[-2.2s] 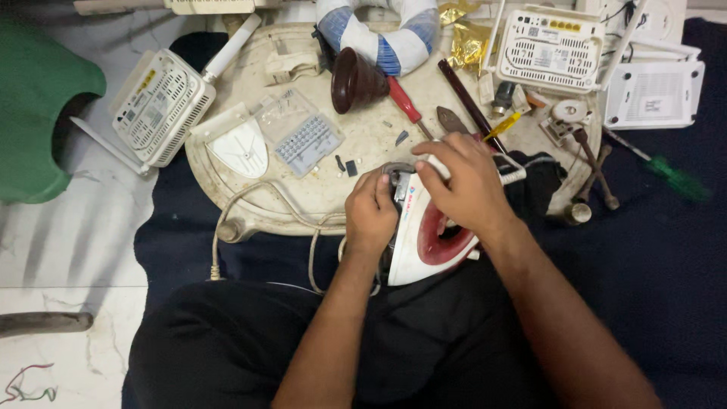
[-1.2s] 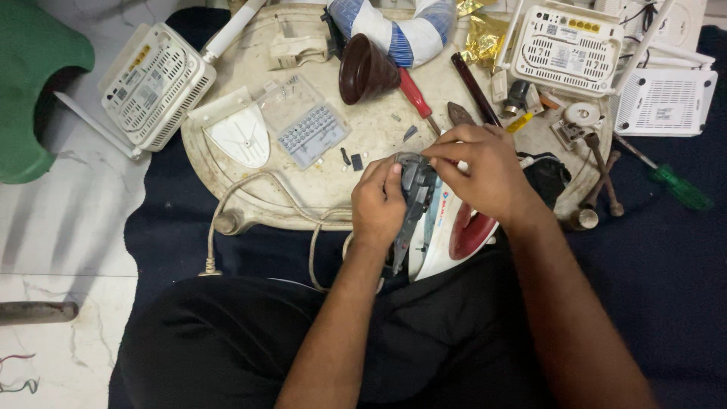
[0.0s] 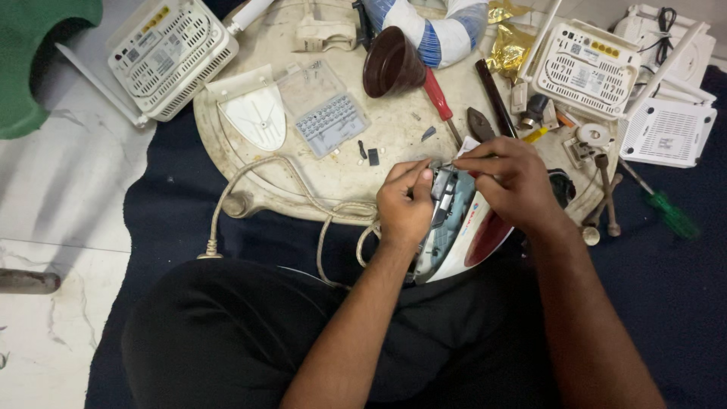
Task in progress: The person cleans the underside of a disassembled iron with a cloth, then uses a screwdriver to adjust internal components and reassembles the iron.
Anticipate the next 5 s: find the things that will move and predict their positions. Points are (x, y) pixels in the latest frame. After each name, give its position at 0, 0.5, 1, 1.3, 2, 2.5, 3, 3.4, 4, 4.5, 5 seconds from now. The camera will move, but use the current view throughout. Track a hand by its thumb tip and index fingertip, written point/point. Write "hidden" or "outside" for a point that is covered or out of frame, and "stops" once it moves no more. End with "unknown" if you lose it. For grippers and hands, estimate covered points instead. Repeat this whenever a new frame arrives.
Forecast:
white and red iron housing: (470, 227) (471, 229) (471, 229) (469, 229) (457, 220) (490, 172) (520, 145) (523, 151) (514, 156) stops
grey iron soleplate: (435, 218) (439, 220) (439, 210) (438, 214) (417, 230) (423, 229) (425, 247) (422, 250) (412, 247) stops
small lime green screwdriver: hidden hidden hidden hidden hidden hidden (505, 217) (498, 211) (489, 204) (483, 199) (479, 198)
black cloth: (559, 189) (559, 189) (559, 189) (559, 189) (559, 189) (569, 162) (571, 99) (583, 111) stops
left hand: (427, 173)/(431, 162) (443, 175)/(434, 157) (458, 196)/(429, 154) (453, 199)/(428, 153) (448, 190)/(419, 156) (433, 183)/(419, 164) (439, 208)/(429, 192) (435, 210)/(418, 192) (417, 205)/(389, 181) stops
right hand: (481, 183)/(460, 163) (479, 181)/(458, 164) (477, 182)/(453, 166) (478, 184)/(453, 167) (447, 194)/(475, 140) (455, 186)/(441, 124) (512, 159)/(492, 141) (504, 177)/(497, 150) (474, 202)/(480, 198) (475, 224)/(490, 196) (487, 204)/(485, 197)

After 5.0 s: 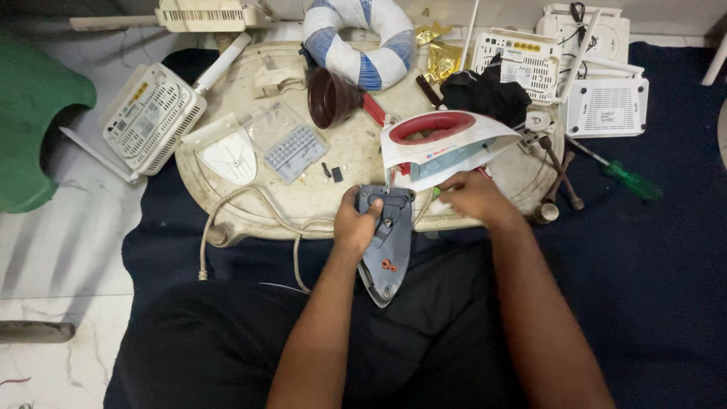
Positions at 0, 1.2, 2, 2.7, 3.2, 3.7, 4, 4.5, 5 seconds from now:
small lime green screwdriver: (437, 192) (440, 191) (435, 192) (434, 192) (450, 199) (414, 165) (393, 171) hidden hidden
left hand: (380, 203)/(356, 188) (382, 202)/(360, 185) (381, 202)/(364, 176) (381, 201)/(364, 177) (379, 200)/(360, 177) (384, 202)/(366, 178) (385, 202)/(367, 177) (390, 199)/(345, 171) (389, 198)/(347, 161)
right hand: (443, 196)/(444, 191) (445, 192)/(464, 192) (437, 196)/(444, 194) (432, 202)/(442, 188) (457, 204)/(475, 195) (411, 170)/(421, 150) (392, 174)/(397, 151) (393, 189)/(395, 186) (386, 184)/(403, 190)

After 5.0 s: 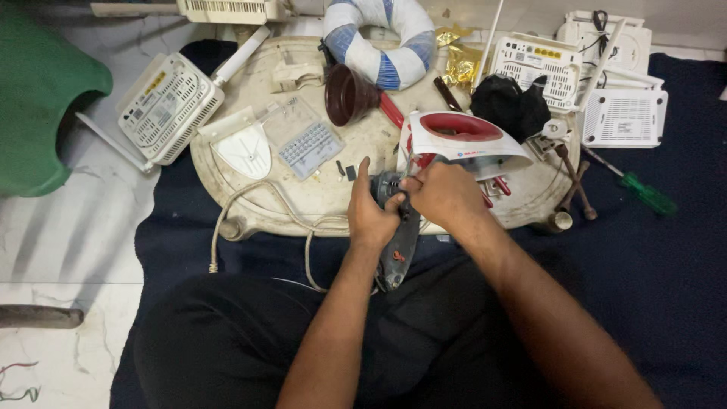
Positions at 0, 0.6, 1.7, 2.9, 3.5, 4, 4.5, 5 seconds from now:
grey iron soleplate: (398, 233) (402, 229) (401, 229) (399, 215) (397, 221) (396, 223) (397, 226) (398, 230)
small lime green screwdriver: hidden hidden (437, 178) (431, 178) (427, 190) hidden hidden hidden
left hand: (404, 196)/(363, 157) (409, 200)/(362, 157) (411, 196)/(384, 180) (412, 188)/(385, 169) (407, 189)/(383, 170) (411, 195)/(385, 170) (414, 195)/(385, 173) (409, 199)/(382, 182)
right hand: (404, 183)/(420, 189) (408, 172)/(421, 171) (420, 179)/(427, 173) (431, 189)/(433, 172) (418, 196)/(423, 175) (421, 185)/(429, 191) (423, 200)/(424, 185) (432, 202)/(424, 188)

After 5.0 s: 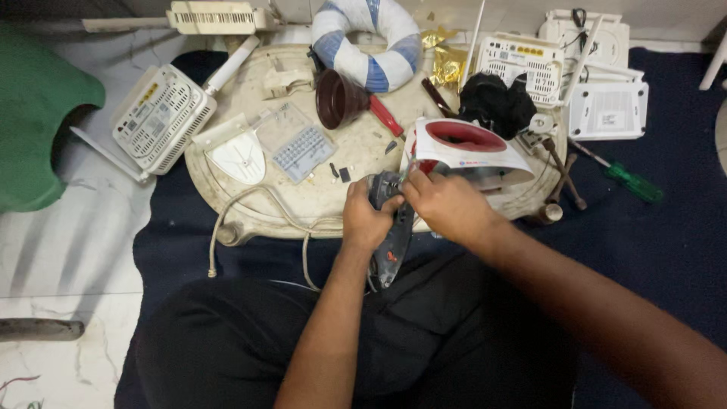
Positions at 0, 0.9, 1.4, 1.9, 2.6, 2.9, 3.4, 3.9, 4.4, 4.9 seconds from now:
white and red iron housing: (468, 150) (468, 150) (468, 150) (468, 150) (468, 150) (468, 150) (468, 150) (468, 150) (451, 160) (459, 158)
small lime green screwdriver: hidden hidden hidden hidden hidden hidden hidden (409, 168) (365, 144) (367, 127)
left hand: (401, 200)/(373, 185) (400, 199)/(371, 184) (402, 202)/(375, 178) (403, 203)/(377, 182) (402, 203)/(374, 182) (398, 204)/(370, 180) (400, 202)/(372, 183) (385, 201)/(353, 175) (380, 189)/(368, 180) (376, 184)/(371, 171)
right hand: (422, 202)/(414, 189) (423, 199)/(419, 181) (411, 189)/(421, 182) (408, 196)/(418, 198) (417, 203)/(420, 182) (407, 182)/(412, 182) (406, 199)/(416, 197) (409, 187)/(419, 177) (379, 147)/(380, 146) (381, 130)/(385, 128)

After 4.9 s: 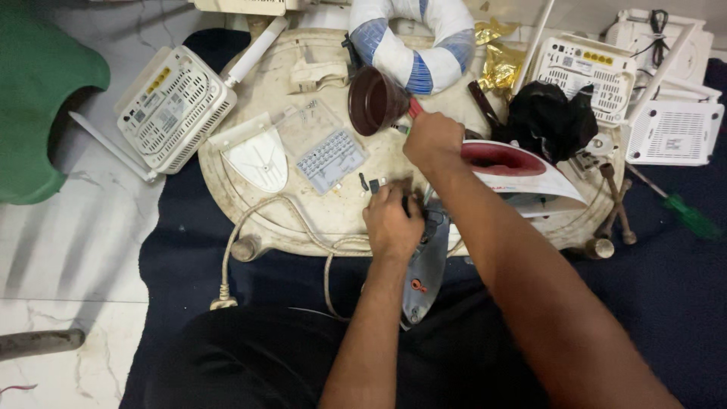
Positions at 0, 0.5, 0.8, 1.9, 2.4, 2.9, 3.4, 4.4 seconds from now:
grey iron soleplate: (425, 257) (423, 263) (418, 267) (415, 262) (412, 260) stops
small lime green screwdriver: (403, 130) (485, 216) (477, 219) (470, 222) (482, 215) (460, 214) (459, 213) (476, 209)
left hand: (412, 197)/(406, 182) (438, 215)/(418, 196) (415, 203)/(416, 200) (435, 216)/(419, 213) (430, 213)/(418, 210) (428, 200)/(418, 210) (432, 208)/(417, 210) (425, 211)/(411, 208)
right hand: (418, 135)/(423, 131) (470, 225)/(475, 217) (464, 226)/(473, 220) (459, 230)/(460, 228) (471, 220)/(463, 218) (452, 223)/(455, 213) (447, 219)/(456, 208) (481, 216)/(481, 203)

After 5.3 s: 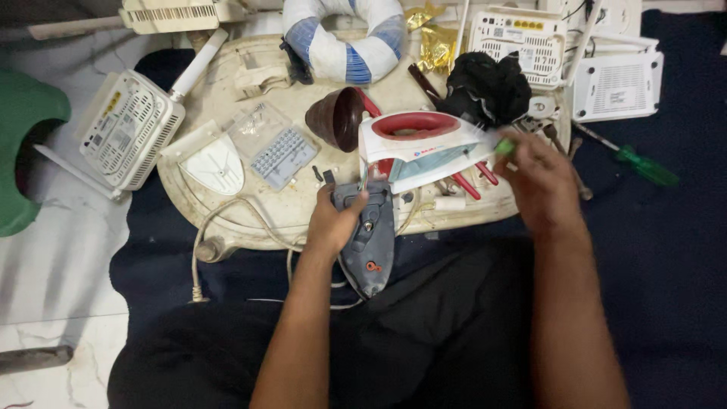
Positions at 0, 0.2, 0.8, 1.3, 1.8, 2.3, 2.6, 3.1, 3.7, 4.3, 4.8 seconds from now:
white and red iron housing: (423, 145) (423, 145) (409, 138) (379, 153) (352, 174) (355, 179) (358, 177) (364, 180) (367, 182) (371, 183) (369, 188)
grey iron soleplate: (367, 237) (369, 236) (362, 225) (361, 215) (348, 224) (349, 229) (351, 227) hidden hidden hidden hidden
small lime green screwdriver: (501, 145) (500, 126) (502, 126) (472, 179) (441, 187) (401, 171) (403, 169) (406, 195) (405, 194) (407, 188) (411, 171)
left hand: (366, 195)/(331, 186) (369, 217)/(342, 202) (339, 197)/(337, 199) (325, 187)/(324, 182) (326, 176)/(329, 171) (346, 177)/(340, 168) (349, 175)/(341, 167) (360, 176)/(323, 172) (362, 187)/(343, 170) (403, 235)/(368, 191) (347, 177)/(326, 178)
right hand: (515, 151)/(500, 137) (509, 141)/(511, 134) (483, 134)/(486, 143) (450, 174)/(437, 174) (434, 200)/(435, 204) (395, 188)/(392, 173) (398, 184)/(391, 171) (403, 192)/(403, 188) (404, 185)/(401, 193) (394, 184)/(402, 191) (402, 171)/(411, 163)

